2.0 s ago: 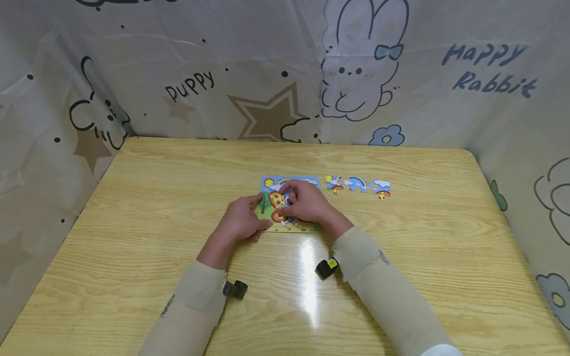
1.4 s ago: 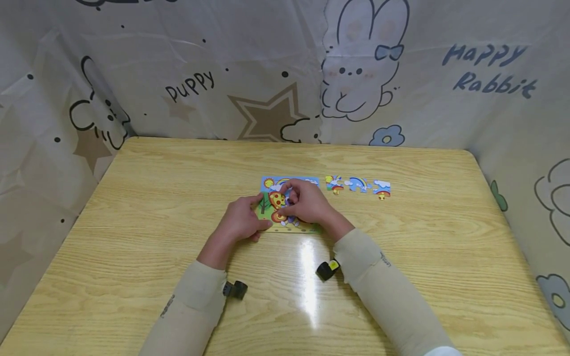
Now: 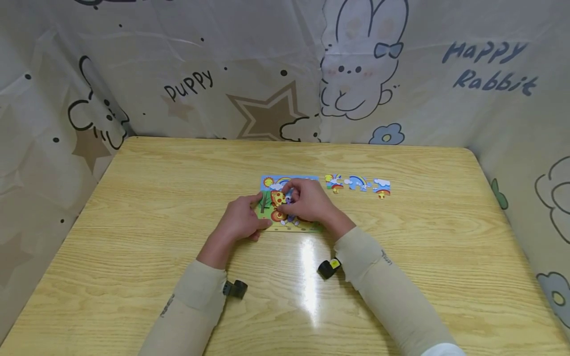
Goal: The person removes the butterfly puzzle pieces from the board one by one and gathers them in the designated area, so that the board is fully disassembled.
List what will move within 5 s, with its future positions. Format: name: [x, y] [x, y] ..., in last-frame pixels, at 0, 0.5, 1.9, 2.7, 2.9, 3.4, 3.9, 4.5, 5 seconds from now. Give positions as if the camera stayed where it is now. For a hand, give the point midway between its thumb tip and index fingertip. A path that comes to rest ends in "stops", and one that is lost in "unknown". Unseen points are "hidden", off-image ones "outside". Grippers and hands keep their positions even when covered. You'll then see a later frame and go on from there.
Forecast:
yellow wing puzzle piece with green plant: [275, 199] [284, 199] [330, 202] [339, 201] stops
right hand: [280, 201] [289, 201] [333, 205] [342, 203] [342, 204] [340, 204] [320, 203] [299, 202] [287, 202]

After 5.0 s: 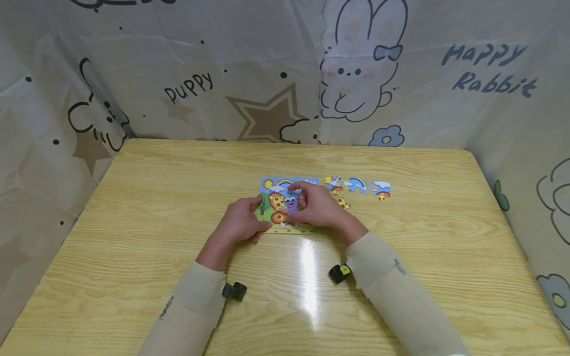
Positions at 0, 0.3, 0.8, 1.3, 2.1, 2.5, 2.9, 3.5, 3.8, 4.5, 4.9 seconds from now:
purple butterfly face puzzle piece: [291, 205] [291, 204] [291, 205] [291, 205] [290, 205] [287, 209] [288, 208] [298, 208] [309, 209] [339, 209] [352, 207]
right hand: [286, 204] [286, 204] [288, 205] [288, 205] [288, 206] [288, 210] [290, 208] [304, 210] [315, 212] [344, 212] [357, 210]

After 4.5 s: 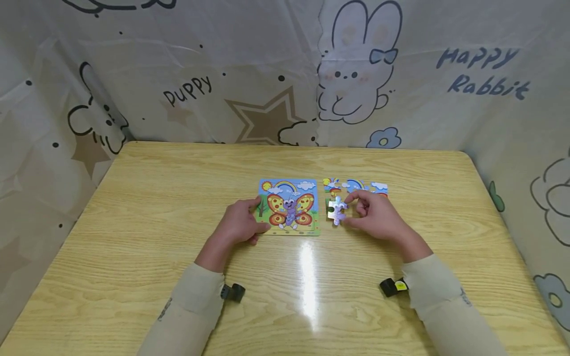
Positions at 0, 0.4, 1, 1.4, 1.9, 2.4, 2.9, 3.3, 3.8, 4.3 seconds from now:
purple butterfly face puzzle piece: [337, 210] [350, 208] [361, 207] stops
right hand: [342, 213] [355, 211] [362, 210] [363, 209] [351, 206] [323, 208] [306, 207] [298, 206] stops

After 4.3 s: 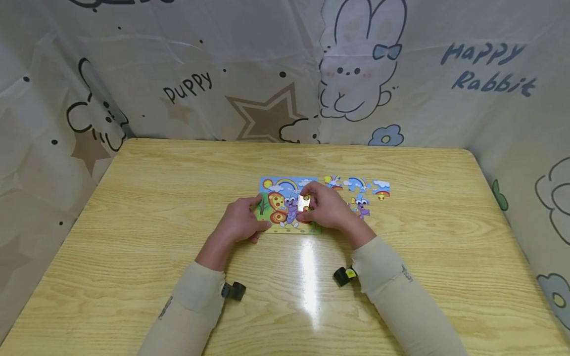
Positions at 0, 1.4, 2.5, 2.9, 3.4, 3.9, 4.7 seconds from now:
yellow spotted wing puzzle piece: [305, 202] [308, 202] [307, 201] [306, 200] [301, 203] [297, 205] [318, 208]
right hand: [298, 206] [305, 205] [303, 206] [302, 205] [298, 206] [295, 208] [322, 212]

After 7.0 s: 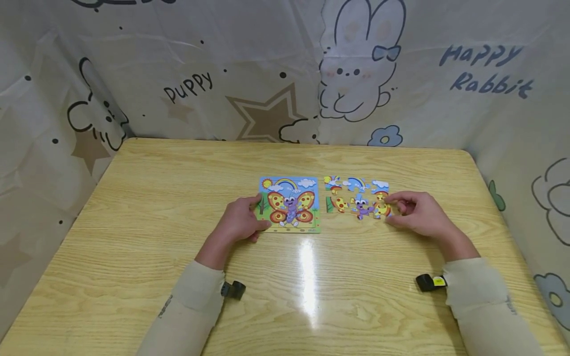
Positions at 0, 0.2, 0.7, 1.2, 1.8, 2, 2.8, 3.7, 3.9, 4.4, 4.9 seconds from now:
green corner puzzle piece: [273, 217] [273, 217] [273, 217] [273, 217] [273, 217] [273, 217] [272, 217] [272, 216] [271, 216] [273, 215] [293, 221]
right hand: [381, 209] [374, 207] [340, 208] [308, 209] [277, 212] [274, 212] [275, 215] [276, 216] [276, 218] [278, 218] [297, 224]

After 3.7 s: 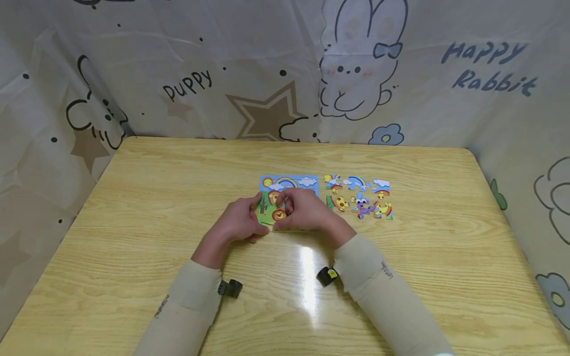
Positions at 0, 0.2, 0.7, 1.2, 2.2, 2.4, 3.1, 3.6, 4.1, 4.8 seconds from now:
green corner puzzle piece: [272, 216] [271, 215] [273, 215] [294, 220] [333, 229] [335, 230] [333, 235] stops
right hand: [276, 216] [276, 217] [278, 217] [298, 224] [335, 231] [338, 233] [323, 222] [303, 215] [295, 215] [295, 217]

